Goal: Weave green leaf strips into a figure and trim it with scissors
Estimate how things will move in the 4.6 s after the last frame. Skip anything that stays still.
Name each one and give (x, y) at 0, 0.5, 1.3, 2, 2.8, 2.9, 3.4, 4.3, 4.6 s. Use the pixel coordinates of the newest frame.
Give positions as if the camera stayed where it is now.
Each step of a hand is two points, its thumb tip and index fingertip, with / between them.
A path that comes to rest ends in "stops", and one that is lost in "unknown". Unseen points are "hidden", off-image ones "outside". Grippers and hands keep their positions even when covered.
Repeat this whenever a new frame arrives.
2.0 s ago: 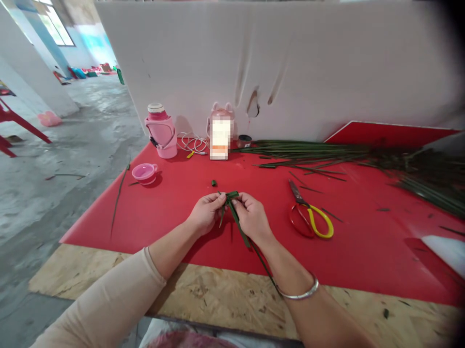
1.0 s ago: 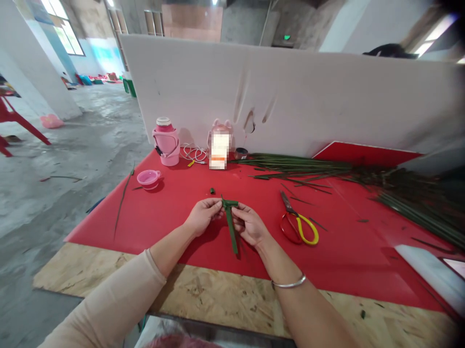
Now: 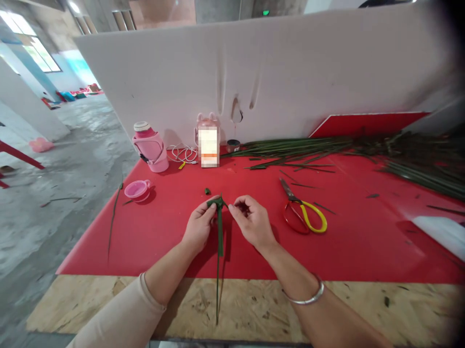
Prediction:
woven green leaf figure: (219, 205) (225, 211) (224, 213) (226, 215) (225, 213) (226, 212) (230, 220) (222, 209) (225, 216)
left hand: (217, 205)/(220, 198) (223, 216)/(232, 203) (230, 217)/(226, 204) (223, 209)/(218, 202) (221, 208)/(216, 201) (222, 208)/(220, 200) (226, 216)/(226, 203) (213, 200)/(217, 195) (224, 210)/(221, 203)

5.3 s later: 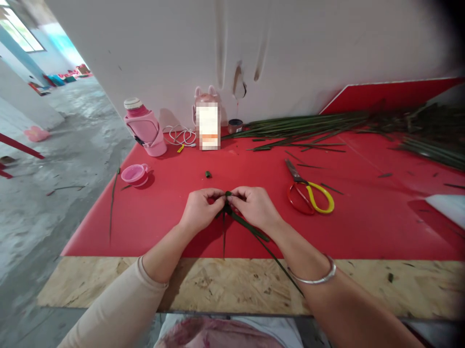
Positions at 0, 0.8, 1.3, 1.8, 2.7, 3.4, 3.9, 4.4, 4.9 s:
woven green leaf figure: (228, 207) (227, 206) (225, 213) (225, 206) (223, 203) (227, 195) (233, 198) (231, 201) (234, 202)
left hand: (224, 198)/(230, 198) (226, 196)/(229, 197) (224, 199)/(227, 207) (227, 194)/(227, 189) (223, 186)/(213, 175) (229, 200)/(230, 202) (222, 199)/(227, 194) (243, 221)/(256, 213) (233, 200)/(235, 199)
right hand: (229, 197)/(227, 203) (230, 195)/(227, 201) (231, 199)/(231, 208) (230, 195)/(226, 197) (228, 194)/(226, 197) (241, 188)/(235, 185) (236, 191)/(234, 192) (235, 194)/(234, 195) (233, 194)/(231, 196)

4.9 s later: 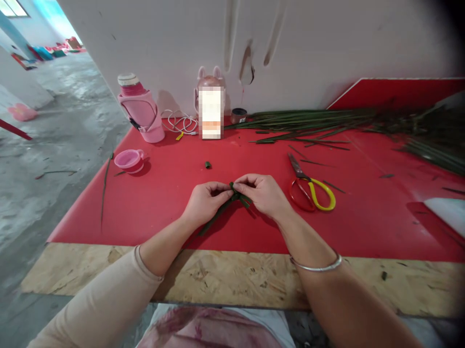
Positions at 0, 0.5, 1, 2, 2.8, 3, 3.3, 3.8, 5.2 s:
woven green leaf figure: (235, 194) (231, 198) (227, 195) (229, 197) (220, 181) (225, 182) (237, 178) (233, 197) (223, 187)
left hand: (234, 193)/(235, 191) (228, 195)/(231, 200) (225, 190)/(227, 196) (224, 193)/(227, 188) (220, 178)/(216, 178) (223, 179)/(217, 178) (195, 157)/(207, 166) (231, 193)/(224, 192) (221, 179)/(219, 183)
right hand: (234, 186)/(232, 188) (235, 193)/(230, 192) (232, 190)/(228, 193) (231, 191)/(227, 194) (227, 183)/(230, 175) (223, 187)/(223, 187) (236, 183)/(236, 184) (234, 204)/(237, 208) (235, 182)/(241, 190)

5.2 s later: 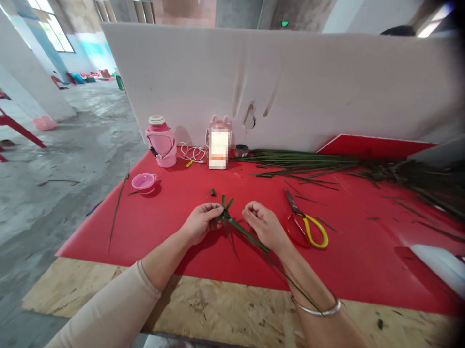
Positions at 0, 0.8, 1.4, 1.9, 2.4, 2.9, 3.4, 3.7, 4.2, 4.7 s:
woven green leaf figure: (227, 217) (221, 207) (235, 210) (232, 214) (224, 209) (221, 205) (222, 204) (221, 203) (223, 205) (215, 201)
left hand: (227, 209)/(224, 212) (222, 203)/(221, 208) (230, 213)/(229, 208) (226, 205)/(225, 202) (220, 200)/(218, 201) (216, 196)/(221, 198) (217, 200)/(220, 197) (215, 198)/(217, 195) (218, 200)/(221, 198) (211, 193)/(210, 198)
right hand: (239, 213)/(243, 220) (253, 199)/(246, 214) (232, 212)/(230, 214) (233, 212)/(228, 223) (231, 215)/(232, 221) (236, 217)/(233, 213) (258, 200)/(253, 215) (244, 222)/(246, 227) (243, 218)/(245, 230) (248, 229)/(249, 226)

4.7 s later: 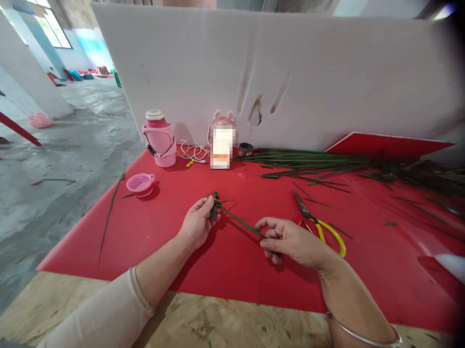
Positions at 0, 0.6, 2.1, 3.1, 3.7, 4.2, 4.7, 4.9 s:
woven green leaf figure: (219, 206) (231, 203) (233, 228) (233, 220) (237, 223) (237, 221) (240, 224) (241, 226)
left hand: (215, 197)/(214, 202) (206, 194)/(220, 205) (233, 216)/(233, 220) (232, 216)/(232, 218) (233, 214)/(230, 219) (236, 217)/(230, 216) (235, 219)/(232, 208) (237, 225)/(236, 211)
right hand: (258, 240)/(258, 234) (247, 227)/(250, 233) (248, 231)/(244, 218) (242, 218)/(241, 220) stops

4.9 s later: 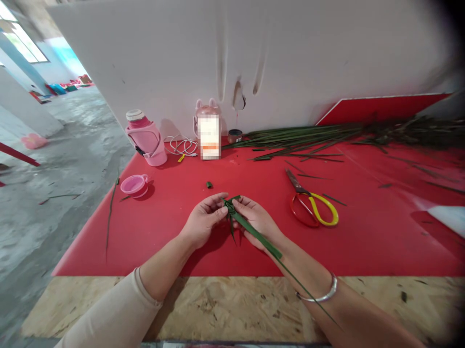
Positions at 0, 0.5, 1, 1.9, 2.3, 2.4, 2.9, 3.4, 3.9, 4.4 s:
left hand: (228, 209)/(227, 197) (225, 204)/(221, 199) (228, 207)/(223, 198) (232, 210)/(230, 194) (230, 208)/(233, 202) (230, 208)/(233, 203) (230, 207)/(230, 208) (228, 207)/(227, 207) (227, 205)/(229, 199) (209, 192)/(218, 189)
right hand: (232, 200)/(233, 206) (268, 189)/(266, 194) (237, 207)/(224, 196) (234, 207)/(223, 202) (235, 208)/(233, 200) (235, 208)/(233, 201) (235, 208)/(230, 205) (234, 207)/(230, 205) (235, 207)/(229, 205) (233, 207)/(231, 195)

